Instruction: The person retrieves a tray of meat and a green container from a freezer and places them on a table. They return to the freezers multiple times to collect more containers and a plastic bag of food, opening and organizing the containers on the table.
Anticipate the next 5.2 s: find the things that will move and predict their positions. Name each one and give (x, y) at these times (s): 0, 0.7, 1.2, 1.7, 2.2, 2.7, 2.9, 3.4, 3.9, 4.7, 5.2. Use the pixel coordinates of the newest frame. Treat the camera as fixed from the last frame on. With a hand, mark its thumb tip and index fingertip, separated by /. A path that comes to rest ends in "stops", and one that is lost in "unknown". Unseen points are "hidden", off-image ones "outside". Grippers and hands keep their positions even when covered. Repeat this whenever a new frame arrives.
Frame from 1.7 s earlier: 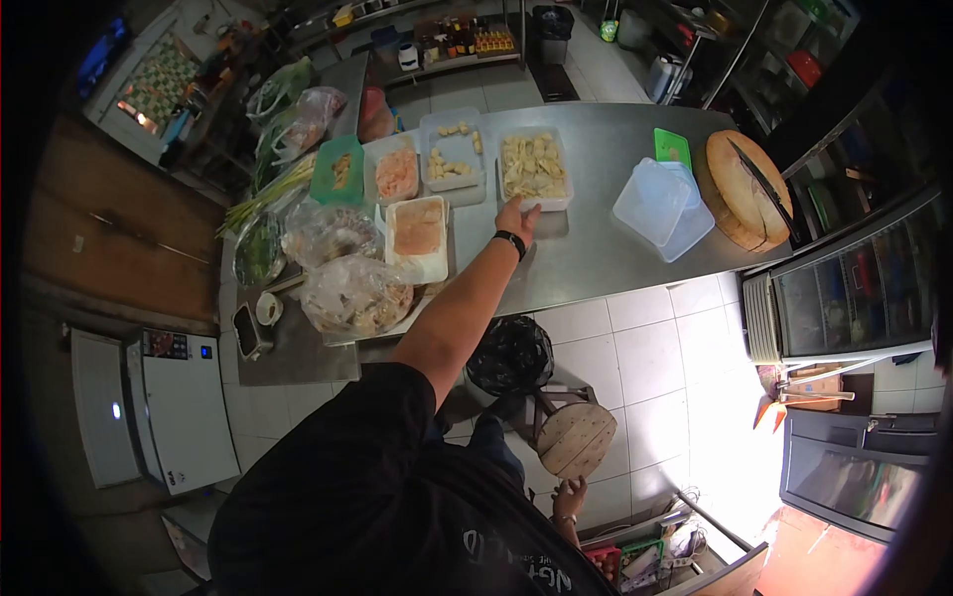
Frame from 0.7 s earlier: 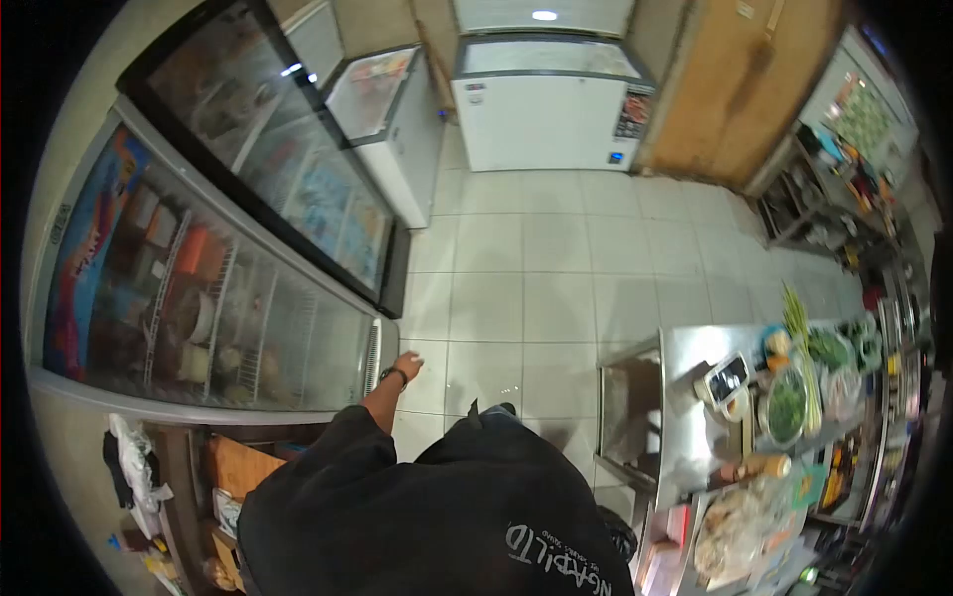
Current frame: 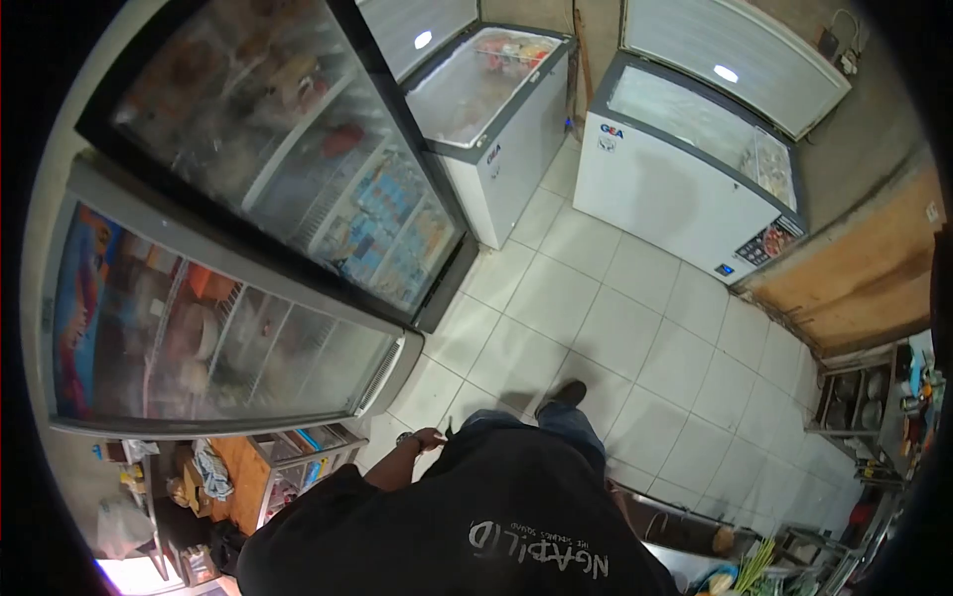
translucent lidded container with a little food: hidden (643, 116) (643, 116) (643, 116) (641, 120) (683, 120) (750, 145) (779, 167) stops
green plastic container: hidden (627, 139) (627, 139) (627, 139) (627, 139) (627, 139) (627, 139) (627, 139) (627, 139) (647, 115) (661, 103)
green container lid: hidden (629, 132) (629, 132) (629, 132) (629, 132) (629, 132) (629, 132) (629, 132) (629, 132) (657, 108) (671, 98)
left hand: (451, 437)/(444, 431) (552, 243)/(541, 262) (589, 99)/(578, 102) (602, 94)/(590, 98) (600, 98)/(589, 100) (598, 99)/(587, 107) (599, 97)/(588, 106) (599, 97)/(590, 104) stops
right hand: (599, 473)/(601, 470) (659, 311)/(658, 313) (706, 181)/(703, 187) (668, 130)/(673, 135) (656, 140)/(656, 136) (697, 133)/(702, 144) (762, 160)/(767, 168) (733, 129)/(739, 131) (641, 143)/(646, 152) (666, 122)/(659, 124) (676, 118)/(669, 118)

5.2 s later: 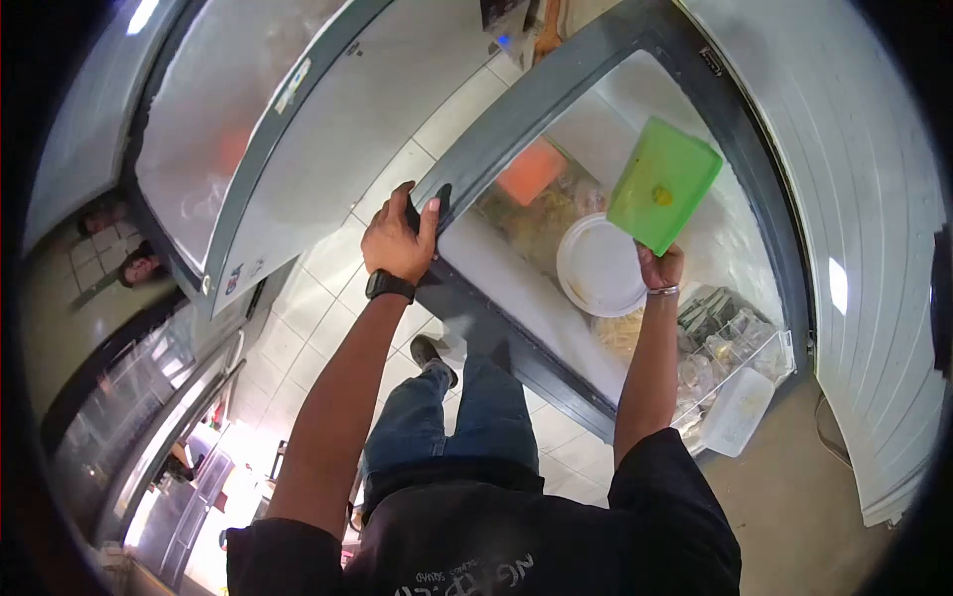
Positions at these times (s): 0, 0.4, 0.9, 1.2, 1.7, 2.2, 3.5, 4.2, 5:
green plastic container: (661, 186) (710, 333) (476, 563) (435, 581) (354, 581) (317, 581) (330, 573) (346, 575) (346, 575)
green container lid: (692, 198) (737, 357) (486, 591) (429, 594) (339, 590) (305, 588) (306, 573) (320, 562) (331, 575)
left hand: (436, 197)/(411, 181) (445, 200)/(412, 180) (459, 556)/(504, 526) (432, 580)/(447, 569) (371, 582)/(364, 573) (327, 582)/(319, 575) (324, 577)/(326, 572) (328, 538)/(330, 532) (310, 511)/(312, 504)
right hand: (666, 234)/(656, 217) (701, 386)/(707, 359) (463, 588)/(468, 571) (396, 588)/(416, 577) (340, 585)/(343, 583) (303, 581)/(303, 580) (318, 567)/(322, 565) (320, 554)/(320, 553) (315, 543)/(306, 543)

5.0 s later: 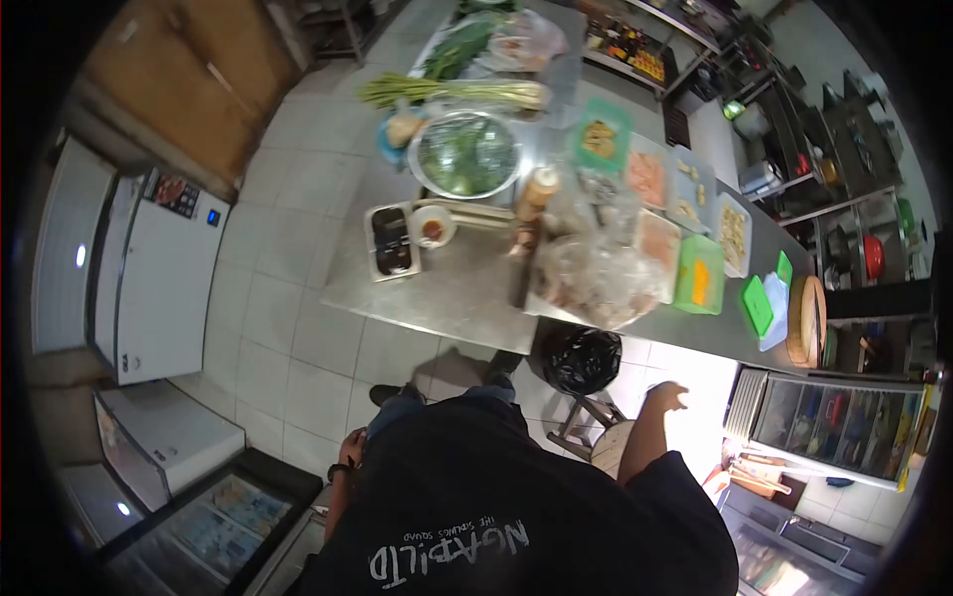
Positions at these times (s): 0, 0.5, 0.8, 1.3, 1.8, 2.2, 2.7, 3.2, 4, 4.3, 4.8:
clear container of dumplings: hidden hidden hidden (138, 326) (138, 326) (138, 326) (138, 326) (137, 326) (112, 340) (120, 367) (113, 370)
translucent dumpling container lid: hidden hidden hidden (135, 326) (135, 326) (135, 326) (135, 326) (135, 326) (109, 341) (117, 367) (111, 371)
left hand: (366, 428)/(365, 423) (276, 455)/(277, 452) (294, 462)/(296, 463) (217, 439)/(224, 442) (137, 391)/(140, 397) (110, 375)/(117, 382) (109, 373)/(115, 378) (110, 373)/(115, 378) stops
right hand: (669, 376)/(685, 395) (368, 363)/(375, 373) (282, 330)/(300, 341) (221, 273)/(224, 271) (157, 291)/(164, 284) (107, 302)/(111, 298) (142, 309)/(147, 302) (137, 315)/(140, 311) (110, 327)/(117, 327) (121, 356)/(128, 352) (120, 363)/(114, 362)

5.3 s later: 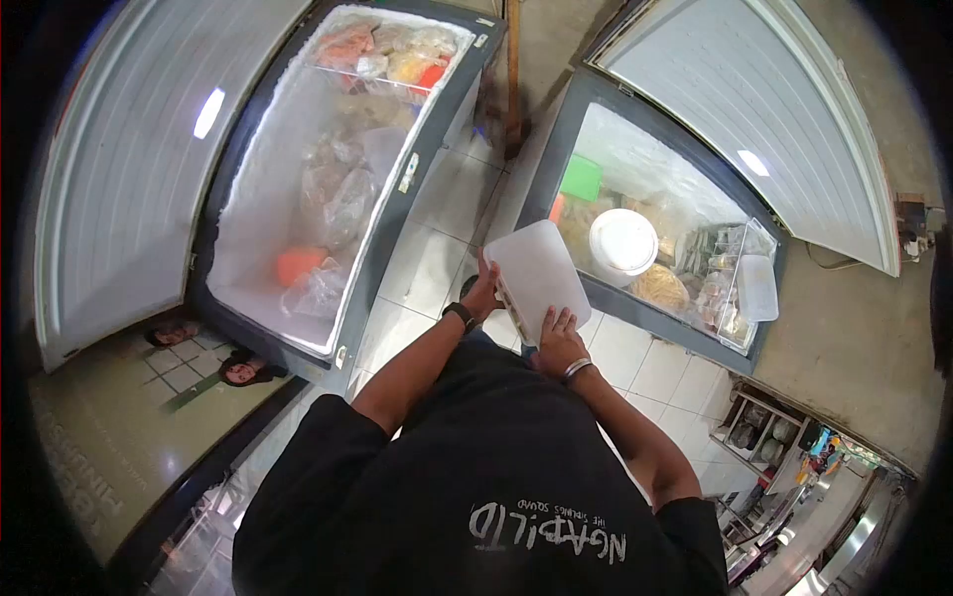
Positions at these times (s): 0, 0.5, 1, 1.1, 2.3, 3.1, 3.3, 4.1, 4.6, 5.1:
clear container of dumplings: (532, 285) (530, 290) (589, 456) (587, 486) outside (543, 590) stops
translucent dumpling container lid: (539, 279) (628, 315) (536, 539) (511, 551) (454, 562) (458, 558) (458, 558) (453, 558) (455, 558) (491, 584)
left hand: (497, 260)/(485, 251) (510, 294)/(509, 243) (578, 453)/(604, 430) (577, 479)/(604, 459) (557, 595)/(582, 593) (543, 591)/(559, 585) (544, 587)/(561, 581) (542, 592)/(566, 585) (544, 587)/(573, 579) (547, 588)/(575, 581)
right hand: (540, 348)/(554, 305) (639, 369)/(650, 349) (535, 556)/(538, 555) (515, 564)/(518, 563) (449, 575)/(449, 575) (448, 569)/(448, 568) (446, 569)/(446, 568) (447, 568)/(449, 569) (453, 570)/(454, 570) outside/(469, 594)

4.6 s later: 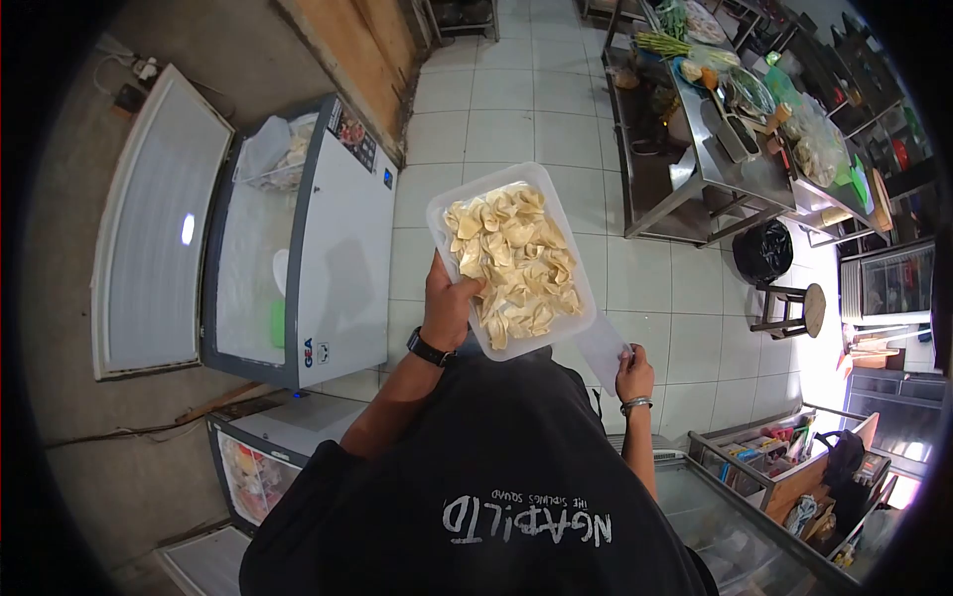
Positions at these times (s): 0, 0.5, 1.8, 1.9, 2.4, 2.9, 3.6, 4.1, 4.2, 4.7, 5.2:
clear container of dumplings: (511, 261) (502, 260) (488, 273) (487, 267) (500, 274) (508, 287) (297, 347) (269, 394) (267, 398) (257, 385) (233, 402)
translucent dumpling container lid: (603, 352) (617, 300) (494, 254) (486, 254) (500, 265) (508, 284) (291, 348) (266, 396) (264, 399) (254, 386) (231, 401)
left hand: (482, 278)/(469, 232) (474, 277)/(457, 234) (445, 264)/(444, 246) (438, 276)/(446, 257) (428, 287)/(466, 256) (454, 289)/(416, 265) (272, 372)/(276, 369) (254, 422)/(266, 412) (263, 428)/(280, 420) (255, 429)/(273, 414) (334, 507)/(350, 505)
right hand: (627, 349)/(632, 344) (657, 325)/(654, 322) (532, 336)/(514, 318) (522, 341)/(506, 325) (585, 284)/(574, 258) (582, 283)/(577, 260) (315, 269)/(344, 259) (240, 322)/(254, 322) (234, 341)/(247, 341) (231, 350)/(254, 343) (214, 375)/(231, 382)

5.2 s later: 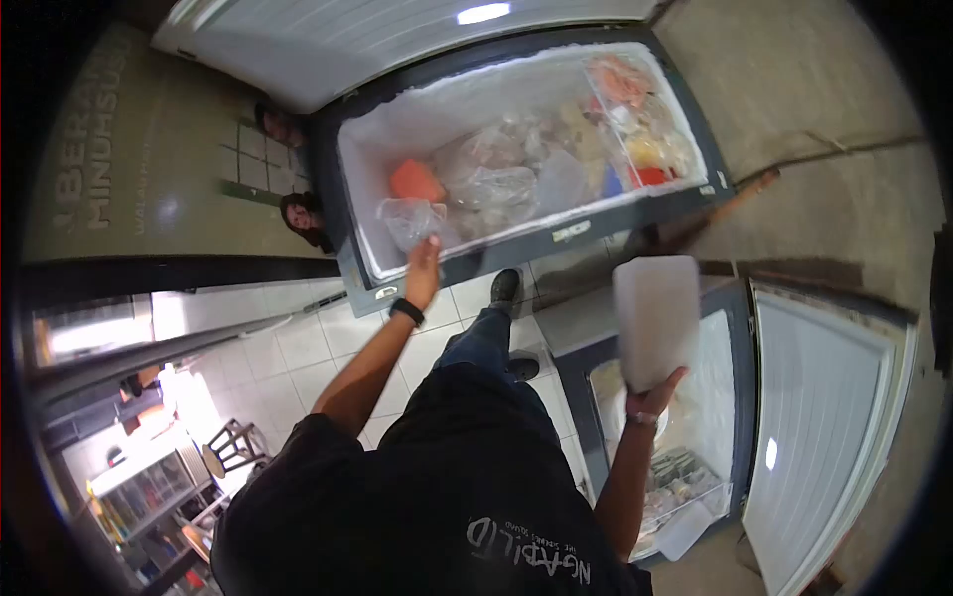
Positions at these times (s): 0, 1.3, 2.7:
clear container of dumplings: (657, 322) (686, 167) (686, 167)
translucent dumpling container lid: (661, 320) (691, 164) (691, 164)
left hand: (437, 242)/(432, 236) (355, 167)/(320, 160) (353, 171)/(322, 162)
right hand: (688, 366)/(668, 341) (499, 175)/(499, 152) (553, 188)/(580, 196)

